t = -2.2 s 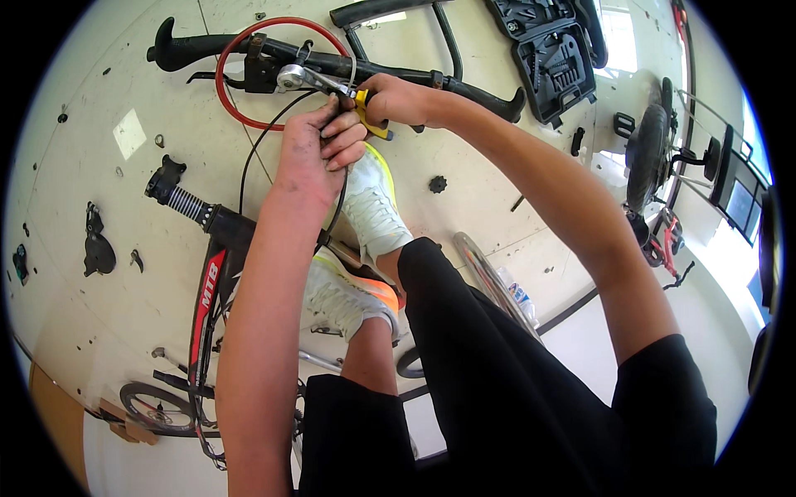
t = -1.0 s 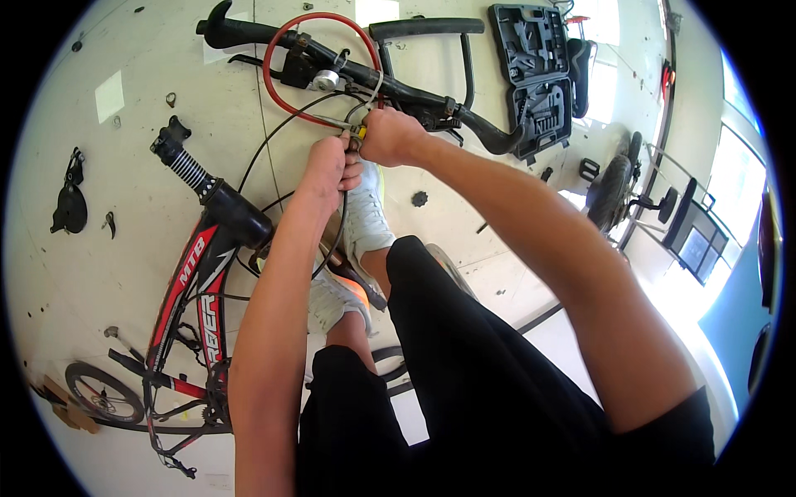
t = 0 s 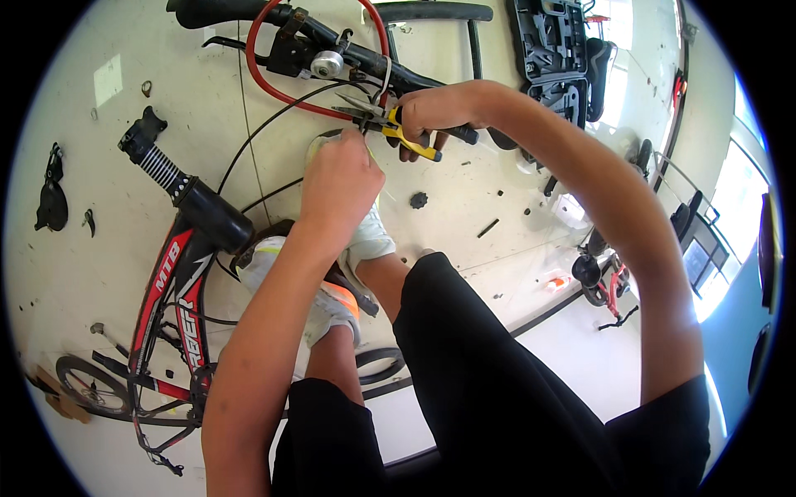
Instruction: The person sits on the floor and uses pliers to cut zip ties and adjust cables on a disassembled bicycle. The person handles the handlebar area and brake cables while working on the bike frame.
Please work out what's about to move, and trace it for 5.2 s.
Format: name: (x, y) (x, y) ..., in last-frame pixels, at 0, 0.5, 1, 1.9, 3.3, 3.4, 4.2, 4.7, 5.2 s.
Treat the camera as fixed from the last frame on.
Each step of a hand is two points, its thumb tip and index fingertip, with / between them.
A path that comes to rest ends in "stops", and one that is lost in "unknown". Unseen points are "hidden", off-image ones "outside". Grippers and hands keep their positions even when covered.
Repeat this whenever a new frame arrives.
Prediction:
yellow-handled needle-nose pliers: (394, 122) (397, 125) (404, 138) (404, 134) (373, 131) (372, 131) (386, 114) (378, 116) (396, 160)
black bicycle brake cable: (361, 132) (352, 125) (295, 198) (290, 171) (263, 182) (259, 179) (274, 121) (264, 126) (251, 109)
left hand: (362, 150)/(355, 156) (368, 161)/(360, 150) (366, 160)/(363, 152) (364, 165)/(367, 159) (351, 138)/(344, 132) (349, 137)/(340, 133) (373, 144)/(364, 126) (393, 107)/(398, 114) (404, 139)/(391, 141)
right hand: (412, 143)/(402, 147) (411, 136)/(424, 152) (415, 149)/(420, 161) (415, 147)/(436, 156) (378, 155)/(388, 156) (376, 156)/(385, 156) (378, 141)/(376, 145) (380, 145)/(382, 145) (403, 178)/(393, 170)

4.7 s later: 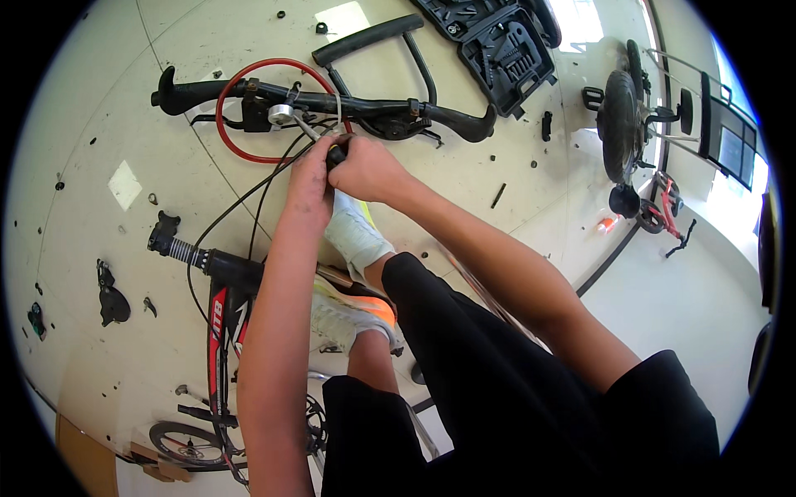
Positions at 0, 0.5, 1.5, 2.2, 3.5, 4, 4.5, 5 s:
yellow-handled needle-nose pliers: (328, 147) (356, 177) (356, 114) (394, 99) (339, 162) (342, 165) (349, 163) (355, 174)
black bicycle brake cable: (243, 196) (224, 191) (254, 204) (240, 211) (259, 218) (264, 219) (275, 227) (327, 242)
left hand: (334, 135)/(345, 136) (348, 159)/(347, 162) (281, 115)/(305, 127) (308, 127)/(310, 134) (324, 176)/(320, 174) (337, 179)/(326, 182) (346, 180)/(332, 188) (354, 185)/(351, 198)
right hand: (337, 171)/(346, 167) (362, 190)/(363, 184) (347, 147)/(349, 134) (396, 132)/(400, 117) (363, 191)/(356, 183) (354, 187)/(347, 179) (361, 185)/(366, 183) (360, 193)/(372, 185)

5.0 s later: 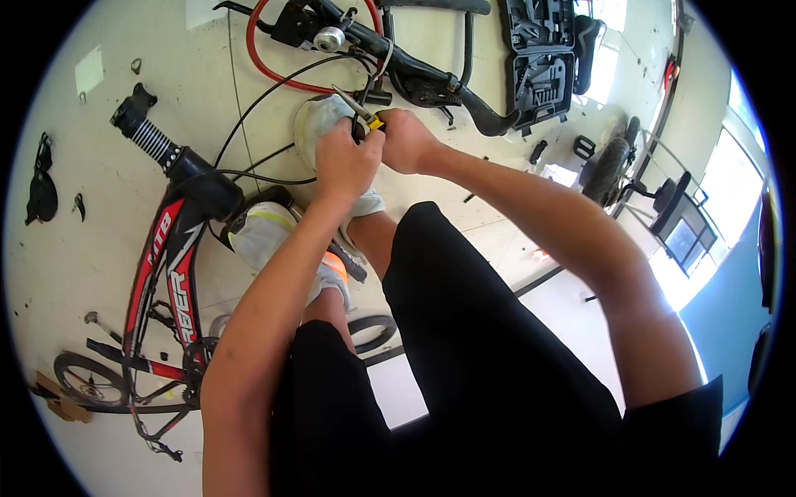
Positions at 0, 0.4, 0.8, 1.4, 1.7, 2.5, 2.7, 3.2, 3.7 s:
yellow-handled needle-nose pliers: (371, 121) (363, 113) (383, 109) (420, 129) (419, 103) (413, 113) (421, 124) (412, 125) (412, 123)
black bicycle brake cable: (296, 181) (307, 183) (301, 170) (255, 102) (223, 107) (213, 108) stops
left hand: (376, 130)/(362, 142) (369, 111)/(356, 133) (377, 97)/(372, 131) (342, 116)/(324, 103) (333, 94)/(306, 98) (146, 337)/(139, 330) (136, 373)/(140, 369) (137, 378)/(135, 371) (142, 384)/(141, 380)
right hand: (370, 141)/(381, 138) (372, 132)/(385, 125) (391, 138)/(399, 141) (416, 150)/(419, 140) (412, 127)/(410, 115) (405, 134)/(403, 124) (408, 141)/(409, 135) stops

